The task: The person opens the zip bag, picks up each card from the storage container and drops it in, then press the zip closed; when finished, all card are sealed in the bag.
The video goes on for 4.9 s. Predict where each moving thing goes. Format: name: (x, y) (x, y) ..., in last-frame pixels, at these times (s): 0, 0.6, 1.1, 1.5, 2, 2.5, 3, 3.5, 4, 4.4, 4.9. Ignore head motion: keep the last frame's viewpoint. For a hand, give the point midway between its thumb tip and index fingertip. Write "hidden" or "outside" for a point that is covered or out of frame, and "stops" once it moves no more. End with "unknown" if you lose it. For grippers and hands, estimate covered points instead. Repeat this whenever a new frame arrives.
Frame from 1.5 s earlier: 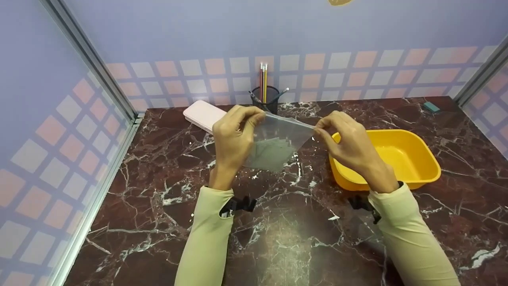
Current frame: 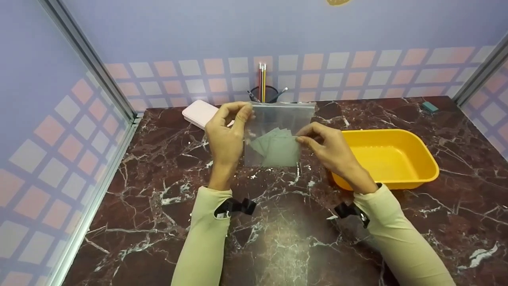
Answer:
clear zip bag with white cards: (276, 136) (284, 124) (283, 127) (281, 129) (275, 134) (272, 141) (272, 150) (273, 155) (274, 157) (274, 160) (273, 161)
left hand: (247, 104) (253, 113) (255, 121) (255, 124) (252, 128) (250, 136) (251, 145) (253, 150) (254, 152) (254, 155) (253, 157)
right hand: (295, 136) (303, 125) (304, 123) (304, 122) (296, 131) (291, 137) (288, 145) (289, 150) (290, 152) (290, 154) (289, 157)

